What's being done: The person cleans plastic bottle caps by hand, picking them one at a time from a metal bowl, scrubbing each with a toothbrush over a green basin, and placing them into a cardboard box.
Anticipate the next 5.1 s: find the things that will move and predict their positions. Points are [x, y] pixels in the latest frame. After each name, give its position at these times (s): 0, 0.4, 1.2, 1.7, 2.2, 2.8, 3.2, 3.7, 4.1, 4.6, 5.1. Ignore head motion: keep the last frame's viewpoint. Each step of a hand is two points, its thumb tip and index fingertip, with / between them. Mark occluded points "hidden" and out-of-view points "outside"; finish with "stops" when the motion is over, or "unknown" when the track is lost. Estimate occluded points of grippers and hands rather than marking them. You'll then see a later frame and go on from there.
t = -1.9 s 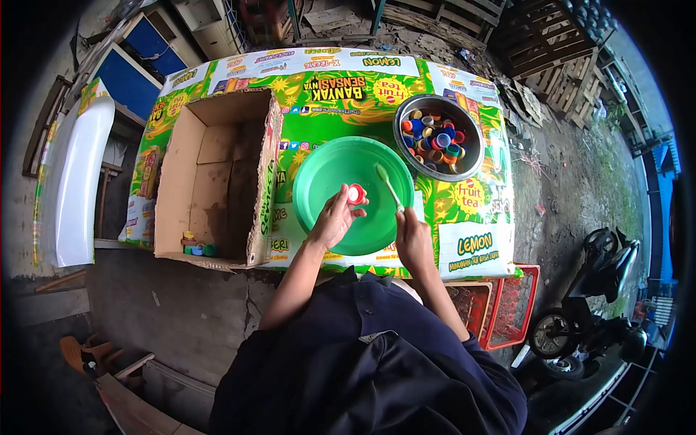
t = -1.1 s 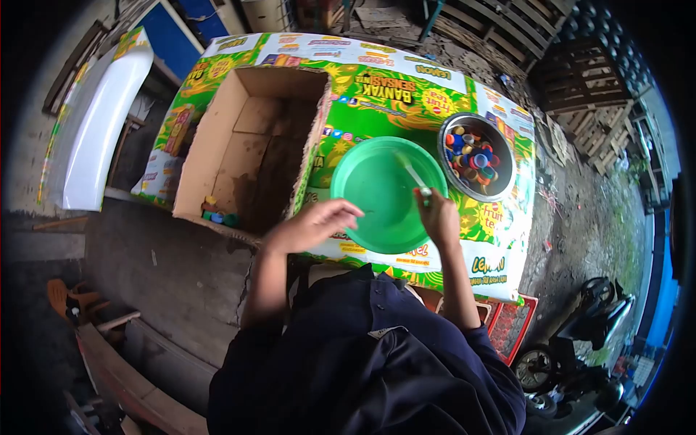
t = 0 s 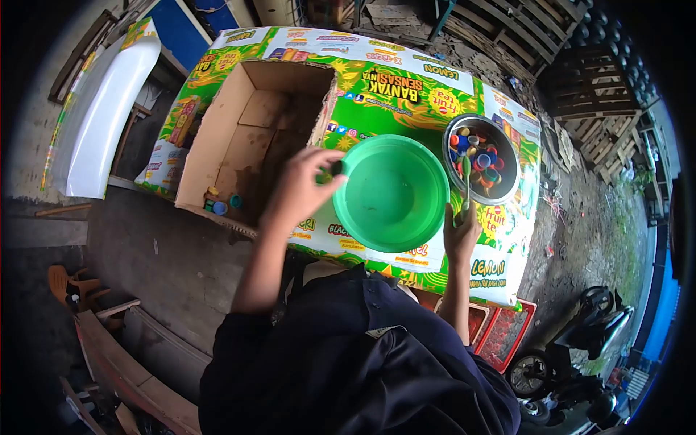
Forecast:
green and white toothbrush: [468, 187] [457, 209] [461, 213] [447, 213] [430, 210] [415, 209] [425, 214] [415, 216] [420, 211] [432, 199] [418, 206]
dark green bottle cap: [337, 167] [394, 196] [423, 169] [408, 192] [408, 197] [410, 201] [404, 197] [408, 196] [404, 190] [396, 195] [397, 194]
left hand: [342, 180]/[340, 154] [387, 205]/[401, 169] [412, 177]/[421, 146] [400, 203]/[405, 157] [403, 207]/[389, 167] [403, 212]/[392, 171] [400, 208]/[391, 170] [399, 207]/[402, 181] [396, 201]/[396, 176] [376, 185]/[394, 194] [378, 180]/[393, 202]
right hand: [449, 206]/[463, 196] [443, 228]/[455, 219] [446, 232]/[458, 220] [443, 238]/[442, 234] [430, 234]/[432, 240] [416, 235]/[423, 240] [425, 241]/[429, 245] [417, 239]/[419, 245] [420, 237]/[424, 243] [427, 225]/[432, 230] [421, 230]/[429, 232]

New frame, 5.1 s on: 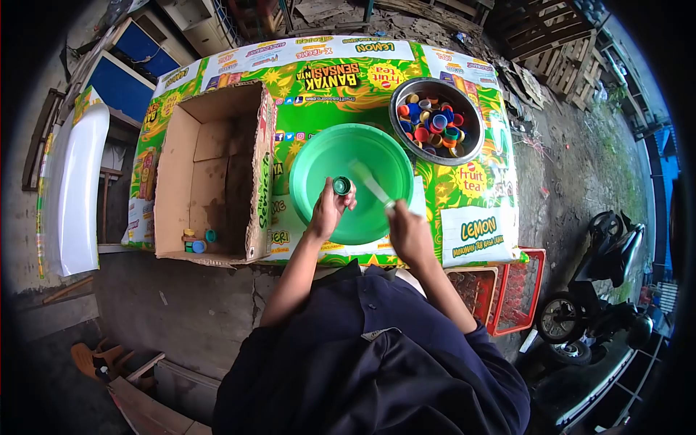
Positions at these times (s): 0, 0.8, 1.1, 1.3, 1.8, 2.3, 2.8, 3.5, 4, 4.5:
green and white toothbrush: [376, 189] [374, 183] [349, 174] [395, 127] [406, 123] [424, 148] [428, 177] [424, 182] [418, 178] [388, 190]
dark green bottle cap: [341, 186] [342, 186] [350, 192] [382, 148] [392, 132] [401, 116] [412, 99] stops
teal bottle cap: [210, 236] [210, 236] [210, 236] [210, 236] [211, 236] [217, 182] [345, 176] [354, 177] [346, 180] [354, 186]
left hand: [327, 176]/[349, 193] [329, 174]/[347, 195] [340, 182]/[364, 202] [309, 188]/[342, 190] [215, 238]/[203, 229] [226, 185]/[216, 175] [347, 185]/[352, 155] [356, 186]/[352, 164] [349, 189]/[346, 149] [359, 195]/[336, 168]
right hand: [386, 213]/[395, 212] [387, 202]/[395, 206] [349, 208]/[359, 183] [386, 155]/[399, 146] [398, 150]/[413, 124] [413, 178]/[427, 156] [420, 205]/[433, 188] [417, 212]/[429, 194] [414, 210]/[425, 191] [393, 216]/[400, 219]

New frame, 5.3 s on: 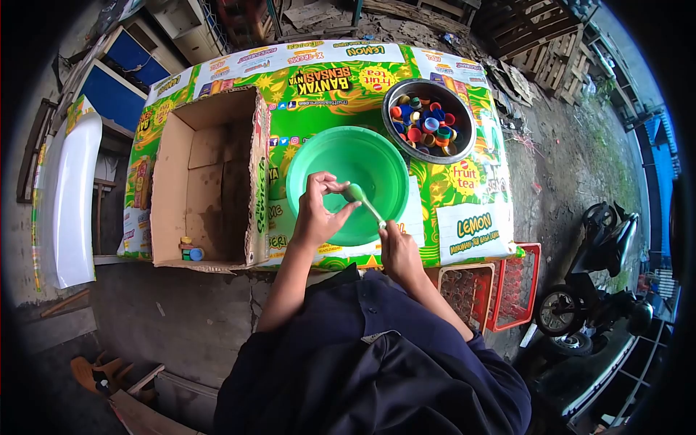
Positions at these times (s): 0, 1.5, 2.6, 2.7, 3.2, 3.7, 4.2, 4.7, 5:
green and white toothbrush: [370, 207] [373, 198] [352, 169] [347, 168] [425, 118] [418, 129] [424, 159] [433, 171] [426, 173]
teal bottle cap: [351, 192] [349, 186] [349, 197] [345, 194] [382, 168] [413, 147] [439, 130] stops
light blue bottle cap: [196, 254] [196, 254] [196, 254] [196, 254] [196, 254] [183, 236] [332, 183] [341, 186] [341, 183]
left hand: [356, 203]/[333, 179] [353, 194]/[335, 161] [353, 206]/[330, 162] [354, 213]/[313, 168] [195, 248]/[187, 239] [188, 244]/[180, 228] [337, 193]/[332, 151] [345, 193]/[344, 152] [344, 191]/[344, 159]
right hand: [380, 230]/[387, 232] [384, 223]/[391, 221] [345, 206]/[365, 206] [342, 202]/[360, 201] [412, 141]/[432, 130] [409, 159]/[424, 145] [414, 188]/[426, 171] [423, 200]/[435, 184] [418, 202]/[429, 185]

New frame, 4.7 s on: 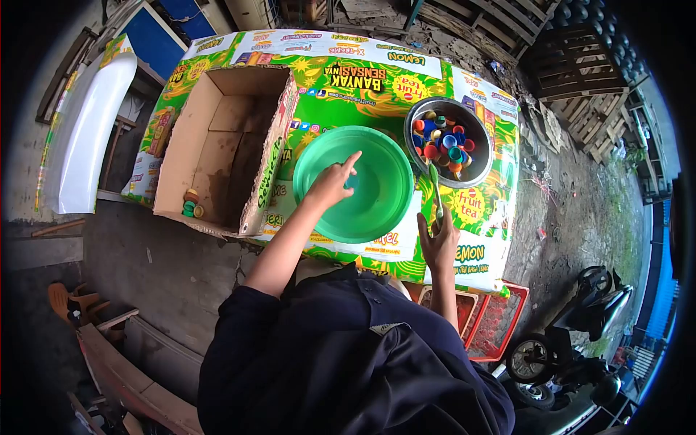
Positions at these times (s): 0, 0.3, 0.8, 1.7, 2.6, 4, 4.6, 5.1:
green and white toothbrush: [437, 191] [429, 191] [424, 193] [385, 194] [374, 199] [373, 199] [377, 191] [391, 178]
light blue bottle cap: [347, 183] [348, 181] [351, 153] [352, 181] [354, 183] [351, 176] [346, 177] [342, 180]
left hand: [350, 191]/[358, 152] [349, 189]/[357, 158] [350, 167]/[358, 126] [358, 191]/[341, 143] [359, 194]/[342, 146] [344, 171]/[356, 170] [334, 167]/[354, 171] [329, 166]/[353, 175]
right hand: [420, 217]/[436, 204] [415, 217]/[430, 204] [408, 218]/[423, 203] [388, 217]/[395, 222] [376, 222]/[383, 223] [377, 225]/[384, 228] [381, 217]/[388, 220] [388, 206]/[394, 211]

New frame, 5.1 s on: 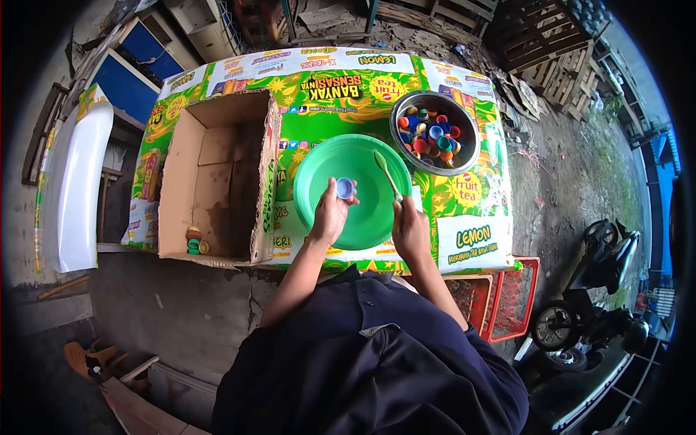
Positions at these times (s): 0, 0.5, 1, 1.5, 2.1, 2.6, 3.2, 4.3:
green and white toothbrush: [389, 178] [375, 188] [359, 182] [414, 118] [399, 151] [415, 160] [416, 164] [419, 184]
light blue bottle cap: [344, 189] [344, 187] [366, 199] hidden hidden hidden hidden hidden
dark brown bottle cap: hidden hidden hidden hidden hidden [210, 219] [208, 215] [344, 192]
left hand: [328, 178]/[352, 183] [329, 176]/[353, 182] [352, 192]/[374, 197] [193, 214]/[193, 210] [195, 228]/[195, 223] [218, 228]/[206, 215] [213, 219]/[213, 207] [345, 201]/[347, 178]
right hand: [392, 206]/[399, 209] [381, 212]/[389, 213] [361, 213]/[370, 188] [403, 143]/[419, 123] [390, 178]/[401, 159] [408, 187]/[418, 171] [408, 192]/[418, 178] [410, 206]/[419, 192]

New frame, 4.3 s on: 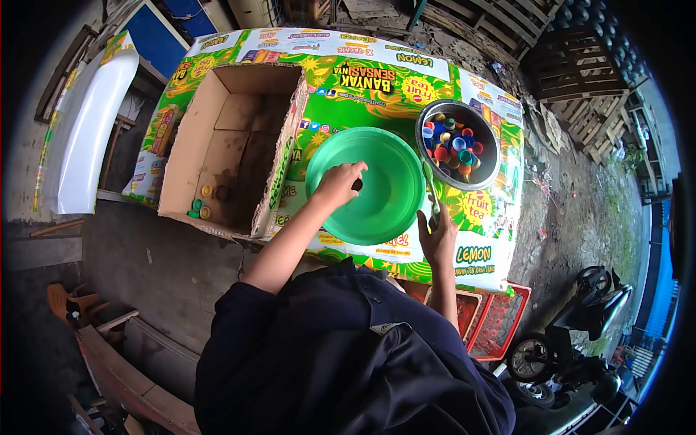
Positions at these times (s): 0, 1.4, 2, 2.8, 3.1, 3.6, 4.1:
green and white toothbrush: [434, 192] [389, 205] [399, 204] [382, 213] [402, 209] [404, 205] [407, 196]
dark brown bottle cap: [357, 184] [368, 186] [366, 186] [370, 191] [373, 185] [373, 187] [368, 189]
left hand: [356, 193]/[363, 171] [374, 198]/[361, 153] [373, 196]/[352, 152] [375, 200]/[355, 156] [377, 197]/[357, 155] [374, 197]/[363, 157] [375, 200]/[369, 156]
right hand: [420, 213]/[432, 200] [395, 227]/[398, 233] [399, 230]/[403, 234] [391, 237]/[398, 240] [400, 237]/[403, 241] [403, 231]/[404, 235] [407, 222]/[416, 223]

